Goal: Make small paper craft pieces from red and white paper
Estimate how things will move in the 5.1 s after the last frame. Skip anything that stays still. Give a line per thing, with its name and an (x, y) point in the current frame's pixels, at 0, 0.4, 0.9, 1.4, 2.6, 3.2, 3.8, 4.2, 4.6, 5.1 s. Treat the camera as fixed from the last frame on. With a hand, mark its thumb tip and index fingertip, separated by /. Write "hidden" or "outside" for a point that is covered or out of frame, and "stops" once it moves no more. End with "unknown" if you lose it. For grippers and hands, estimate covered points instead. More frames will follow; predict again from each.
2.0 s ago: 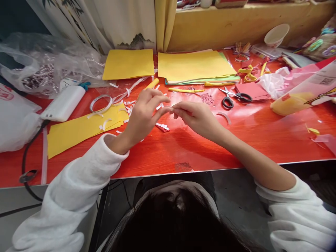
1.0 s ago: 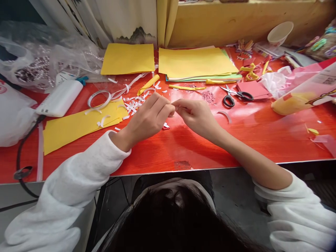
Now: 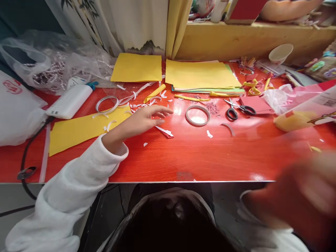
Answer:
red and white paper craft piece: (165, 132) (165, 132) (170, 128) (174, 124) (171, 119) (169, 123) stops
left hand: (168, 121)/(175, 115) (170, 136)/(170, 126) (169, 129)/(167, 128) (174, 126)/(174, 124) (167, 119)/(170, 122) (165, 123)/(166, 121) (166, 122)/(168, 125) stops

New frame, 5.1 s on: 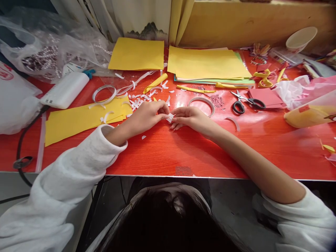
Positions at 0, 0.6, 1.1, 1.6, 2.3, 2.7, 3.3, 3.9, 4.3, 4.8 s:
red and white paper craft piece: (170, 118) (170, 118) (170, 117) (170, 115) (172, 116) (172, 116) (172, 111) stops
left hand: (167, 115)/(168, 116) (167, 115)/(168, 116) (168, 116)/(169, 116) (170, 117)/(170, 114) (167, 114)/(171, 115) (167, 113)/(172, 114) (167, 108)/(174, 108) (170, 113)/(169, 114) (170, 112)/(168, 116) (172, 107)/(166, 117)
right hand: (171, 120)/(169, 120) (172, 120)/(166, 117) (173, 120)/(166, 117) (173, 119)/(169, 116) (174, 118)/(169, 116) (173, 118)/(170, 116) (174, 117)/(171, 114) (171, 115)/(169, 109) stops

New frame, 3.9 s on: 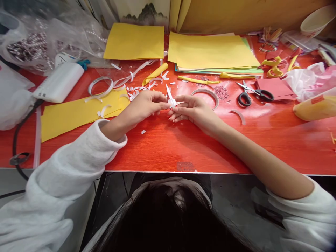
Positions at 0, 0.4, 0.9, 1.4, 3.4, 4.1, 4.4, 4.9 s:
red and white paper craft piece: (172, 102) (172, 102) (171, 104) (172, 102) (163, 94) (166, 105) (168, 101) (167, 101)
left hand: (171, 105)/(170, 107) (171, 104)/(168, 109) (173, 99)/(167, 110) (175, 101)/(168, 111) (163, 92)/(161, 99) (167, 98)/(163, 110) (171, 101)/(166, 109) (167, 91)/(170, 98)
right hand: (172, 108)/(169, 102) (170, 109)/(168, 101) (171, 111)/(168, 101) (172, 109)/(169, 101) (241, 106)/(210, 68) (172, 96)/(173, 107) (174, 93)/(176, 106) (168, 108)/(169, 117)

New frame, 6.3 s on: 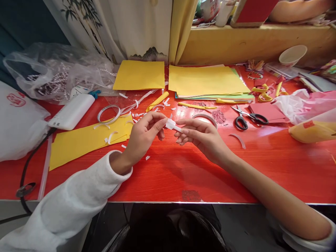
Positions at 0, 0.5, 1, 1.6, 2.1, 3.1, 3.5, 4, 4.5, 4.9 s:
red and white paper craft piece: (171, 125) (175, 126) (184, 128) (179, 125) stops
left hand: (167, 120)/(167, 121) (170, 123)/(170, 120) (178, 138)/(186, 130) (175, 135)/(179, 129) (171, 137)/(177, 132) (172, 137)/(175, 133) stops
right hand: (183, 130)/(177, 123) (188, 125)/(183, 121) (191, 120)/(186, 120) (182, 131)/(180, 137) (181, 131)/(181, 138) (180, 134)/(180, 140) stops

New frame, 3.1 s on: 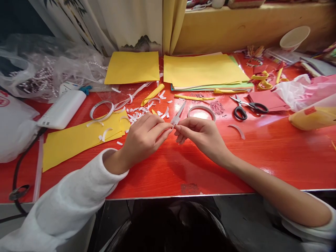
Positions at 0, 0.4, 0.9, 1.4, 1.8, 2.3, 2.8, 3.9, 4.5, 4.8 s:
red and white paper craft piece: (176, 118) (176, 119) (176, 119) (176, 119) (176, 119) (177, 119) (176, 119) (169, 119) (169, 119) (172, 126)
left hand: (169, 130)/(172, 127) (169, 130)/(171, 127) (170, 130)/(171, 129) (170, 130)/(172, 129) (169, 129)/(172, 129) (170, 130)/(173, 128) (169, 129)/(172, 129) (169, 129)/(176, 128) (169, 129)/(176, 121) (170, 129)/(173, 124)
right hand: (176, 127)/(176, 133) (177, 127)/(174, 133) (176, 129)/(175, 134) (175, 129)/(174, 134) (176, 128)/(174, 132) (175, 128)/(175, 133) (176, 128)/(175, 134) (175, 128)/(171, 130) (176, 125)/(173, 130) (175, 127)/(170, 129)

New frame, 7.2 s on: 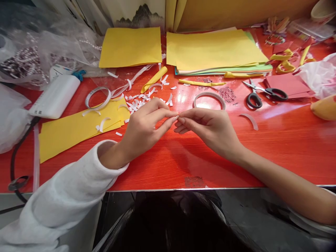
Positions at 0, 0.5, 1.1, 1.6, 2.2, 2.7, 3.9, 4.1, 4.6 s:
red and white paper craft piece: (177, 116) (177, 117) (176, 118) (176, 117) (173, 113) (174, 111) (174, 107) (173, 108) (175, 117)
left hand: (175, 118)/(177, 116) (174, 119)/(177, 118) (174, 120)/(176, 120) (172, 116)/(175, 119) (169, 109)/(171, 114) (163, 106)/(164, 112) (150, 84)/(139, 98) (160, 98)/(154, 96) (175, 117)/(171, 119)
right hand: (179, 120)/(175, 121) (179, 120)/(175, 124) (181, 123)/(175, 126) (180, 122)/(177, 125) (181, 116)/(179, 120) (183, 114)/(181, 118) (183, 111)/(182, 115) (183, 112)/(181, 116) (180, 120)/(176, 121)

